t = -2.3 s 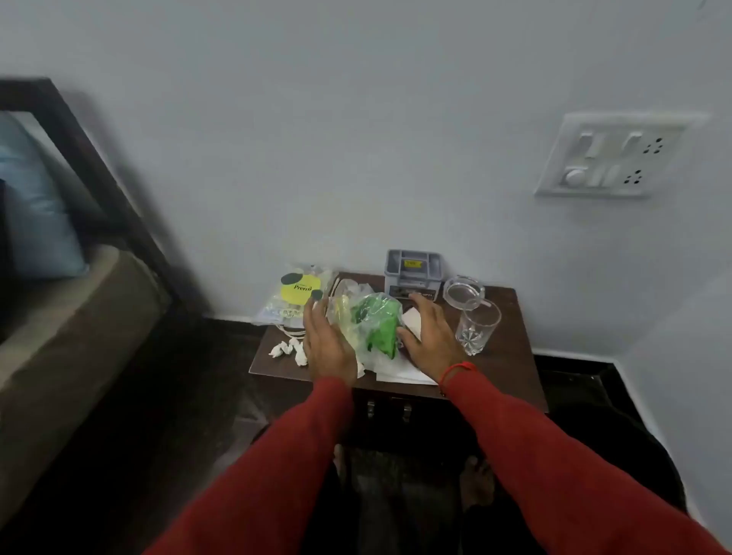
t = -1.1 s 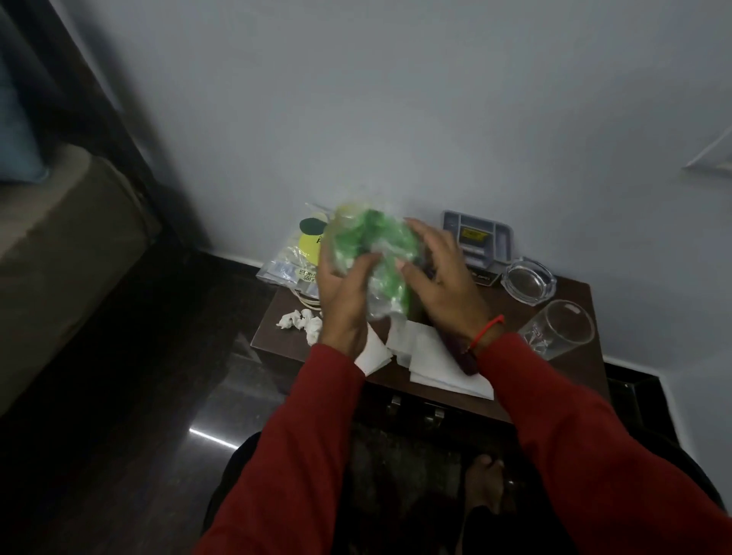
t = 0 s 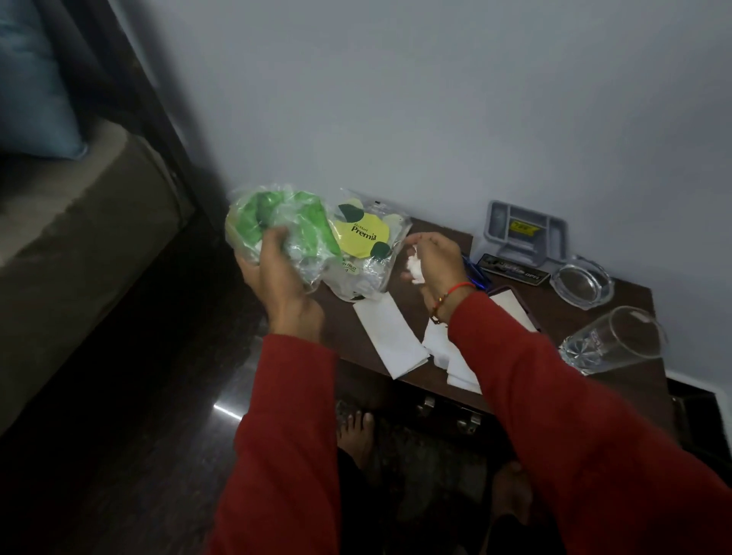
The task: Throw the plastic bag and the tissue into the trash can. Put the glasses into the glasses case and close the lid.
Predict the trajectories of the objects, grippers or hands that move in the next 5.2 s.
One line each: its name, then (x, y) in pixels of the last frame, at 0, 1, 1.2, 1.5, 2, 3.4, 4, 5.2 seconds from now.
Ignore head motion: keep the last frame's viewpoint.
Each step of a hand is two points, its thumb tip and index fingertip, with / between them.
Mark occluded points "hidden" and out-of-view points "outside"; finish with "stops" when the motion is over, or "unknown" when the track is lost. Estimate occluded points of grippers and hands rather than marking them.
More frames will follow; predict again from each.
crumpled green and clear plastic bag: (284, 232) (354, 233) (448, 254) (715, 345) outside hidden hidden hidden
crumpled white tissue: (415, 268) (651, 340) (727, 364) outside outside outside hidden hidden
clear plastic bag with yellow Premia label: (364, 243) (505, 224) (689, 308) outside outside (700, 526) stops
left hand: (291, 228)/(268, 223) (355, 236)/(316, 213) (484, 269)/(447, 235) outside/(703, 305) outside (690, 462)/(637, 466) outside (437, 316)/(451, 311)
right hand: (419, 252)/(407, 245) (517, 207)/(526, 202) (678, 271)/(677, 265) outside outside (728, 544)/(686, 529) outside (547, 362)/(544, 347)

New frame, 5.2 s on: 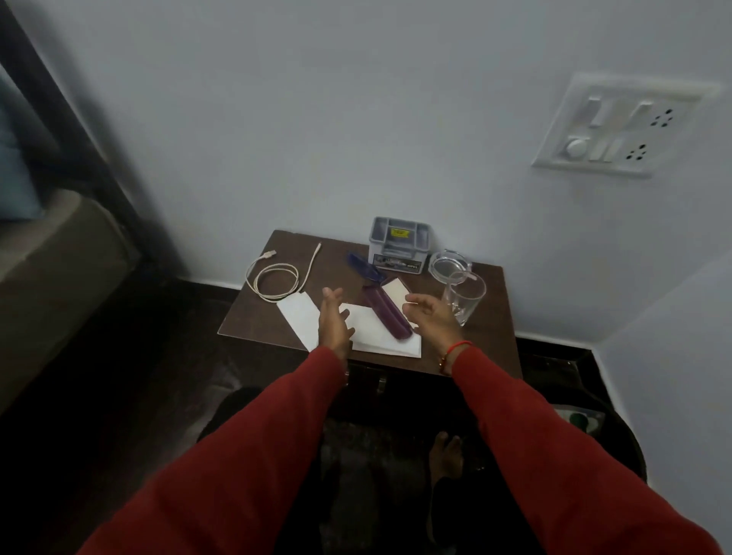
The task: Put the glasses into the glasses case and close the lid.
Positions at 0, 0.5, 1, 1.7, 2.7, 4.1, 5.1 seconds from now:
purple glasses case: (392, 308) (394, 297) (349, 279) (333, 282) (372, 299) (358, 300) (389, 285)
blue glasses: (366, 268) (366, 268) (366, 268) (363, 267) (376, 285) hidden hidden
left hand: (324, 289)/(342, 290) (325, 282)/(345, 283) (348, 252)/(373, 272) (322, 263)/(341, 263) (352, 273)/(380, 278) (355, 274)/(355, 282) (333, 271)/(347, 273)
right hand: (405, 310)/(403, 302) (383, 325)/(389, 317) (352, 300)/(351, 296) (372, 274)/(379, 273) (390, 290)/(397, 287) (372, 304)/(383, 289) (407, 276)/(422, 279)

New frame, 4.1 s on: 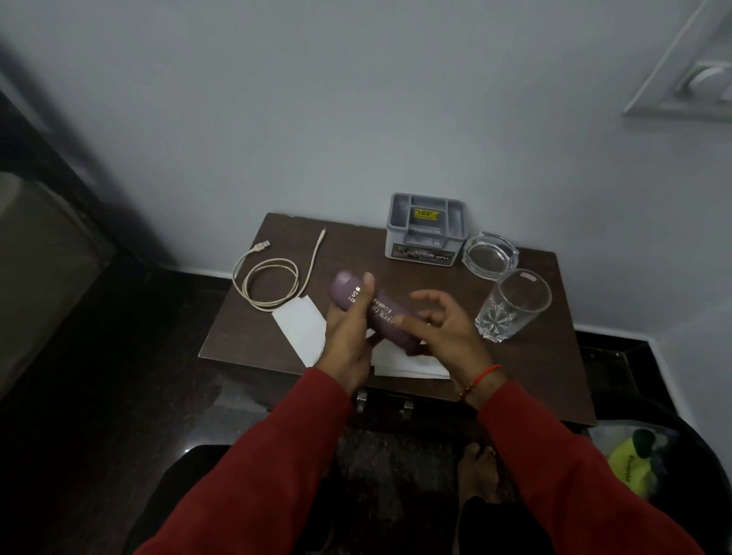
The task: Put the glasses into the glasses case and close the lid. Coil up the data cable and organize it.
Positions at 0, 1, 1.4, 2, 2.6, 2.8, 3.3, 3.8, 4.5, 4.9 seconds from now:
purple glasses case: (375, 310) (412, 279) (412, 278) (420, 282) stops
white data cable: (271, 281) (271, 281) (271, 281) (271, 281) (261, 250) (266, 209) (291, 139) (395, 180) (466, 155) (502, 289)
left hand: (371, 278)/(371, 285) (341, 275)/(360, 276) (345, 277)/(362, 276) (268, 285)/(254, 263) (268, 267)/(264, 254) (267, 249)/(263, 235) (301, 189)/(313, 165) (340, 171)/(379, 161) (374, 70)/(435, 42) (454, 168)/(525, 184)
right hand: (395, 320)/(408, 297) (435, 269)/(453, 271) (428, 278)/(445, 260) (315, 273)/(315, 267) (293, 241)/(296, 238) (290, 182)/(287, 179) (281, 55)/(277, 49) (434, 157)/(436, 134) (467, 289)/(436, 296) (585, 304)/(605, 325)

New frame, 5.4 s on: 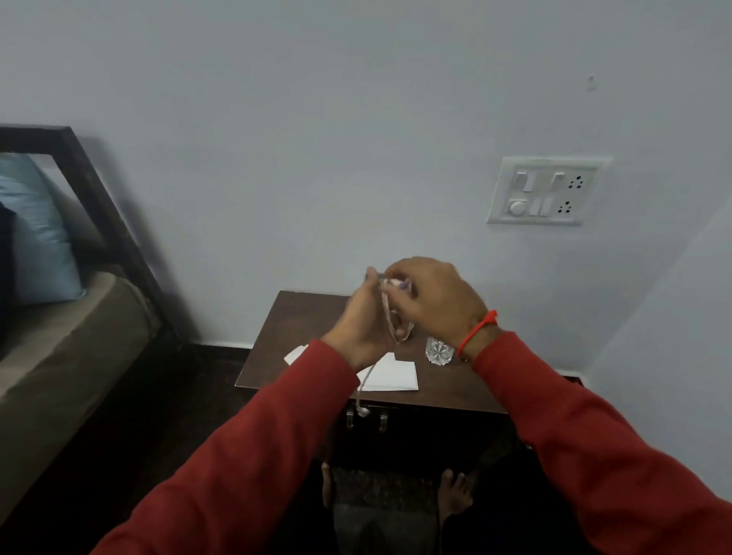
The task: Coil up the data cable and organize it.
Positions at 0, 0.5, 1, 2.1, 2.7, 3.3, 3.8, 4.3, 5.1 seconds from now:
white data cable: (397, 310) (393, 300) (387, 307) (413, 357) (405, 356) (407, 361) (370, 329) (329, 300) (331, 305)
left hand: (376, 267)/(420, 283) (379, 272)/(373, 275) (372, 255)/(377, 252) (413, 328)/(427, 377) (411, 302)/(408, 339) (392, 333)/(406, 338) (357, 321)/(364, 309) (316, 292)/(314, 291) (319, 307)/(321, 309)
right hand: (389, 285)/(384, 281) (424, 291)/(424, 287) (367, 377)/(373, 365) (413, 327)/(419, 329) (421, 339)/(411, 343) (426, 342)/(419, 347) (384, 315)/(386, 311) (341, 286)/(339, 285) (341, 287)/(336, 286)

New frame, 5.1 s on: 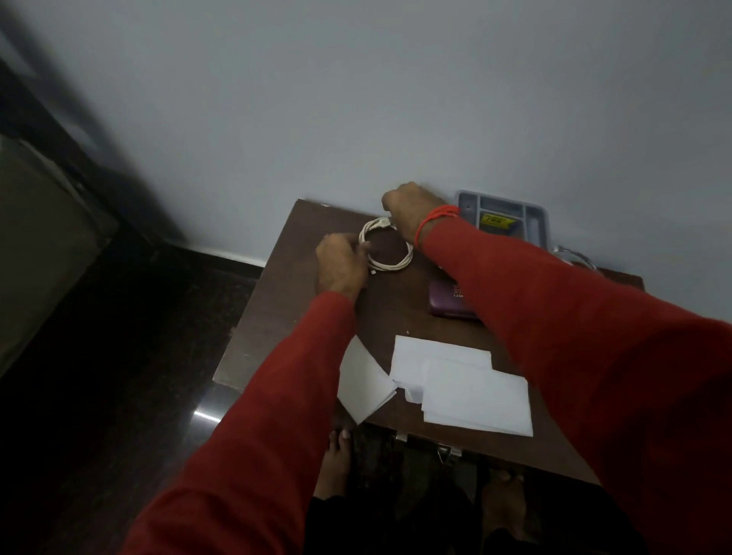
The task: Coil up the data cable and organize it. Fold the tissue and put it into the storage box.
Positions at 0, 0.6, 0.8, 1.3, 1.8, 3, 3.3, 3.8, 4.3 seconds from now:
folded white tissue: (364, 381) (364, 381) (377, 400) (528, 432) (488, 391) (570, 344) (560, 358) (581, 308) (510, 299)
folded white tissue: (477, 398) (477, 398) (477, 398) (477, 398) (480, 418) (451, 286) (470, 269) (428, 270) (447, 263)
folded white tissue: (432, 356) (432, 356) (432, 356) (433, 373) (434, 391) (452, 357) (453, 342) (435, 341) (465, 368)
left hand: (365, 245)/(366, 245) (376, 307)/(353, 285) (362, 353)/(320, 328) (474, 366)/(448, 344) (431, 308)/(395, 278) (428, 282)/(451, 287) (493, 313)/(470, 291) (430, 279)/(422, 271) (443, 251)/(465, 254)
right hand: (406, 212)/(396, 207) (459, 406)/(458, 366) (463, 423)/(463, 367) (525, 354)/(497, 337) (454, 388)/(459, 357) (538, 310)/(536, 292) (523, 321)/(533, 297) (544, 324)/(574, 288) (508, 282)/(508, 272)

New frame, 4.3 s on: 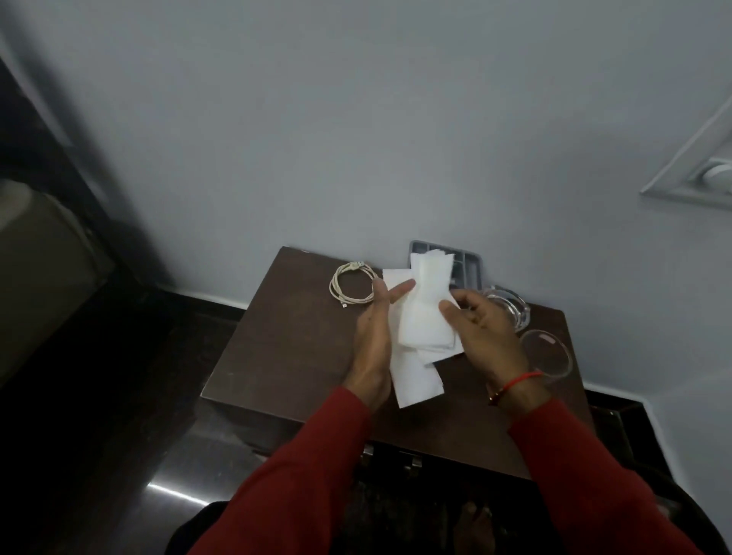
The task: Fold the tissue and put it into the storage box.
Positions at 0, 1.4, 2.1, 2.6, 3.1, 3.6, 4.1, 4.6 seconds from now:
folded white tissue: (430, 302) (425, 298) (511, 247) (493, 268) (474, 271) stops
folded white tissue: (397, 288) (390, 291) (401, 309) (404, 311) (412, 306) (442, 248) (462, 240) (398, 250)
folded white tissue: (414, 372) (400, 360) (400, 367) (401, 371) (408, 365) (412, 346) (397, 355) (404, 366)
left hand: (392, 278)/(412, 283) (390, 288)/(366, 273) (380, 301)/(380, 287) (383, 301)/(383, 290) (387, 302)/(388, 286) (383, 300)/(389, 284) (374, 305)/(378, 291) (388, 277)/(406, 288)
right hand: (442, 302)/(439, 293) (438, 303)/(436, 308) (534, 240)/(527, 230) (518, 261)/(513, 255) (474, 220)/(485, 214) (452, 242)/(448, 233) (468, 219)/(462, 216) (407, 255)/(401, 237)

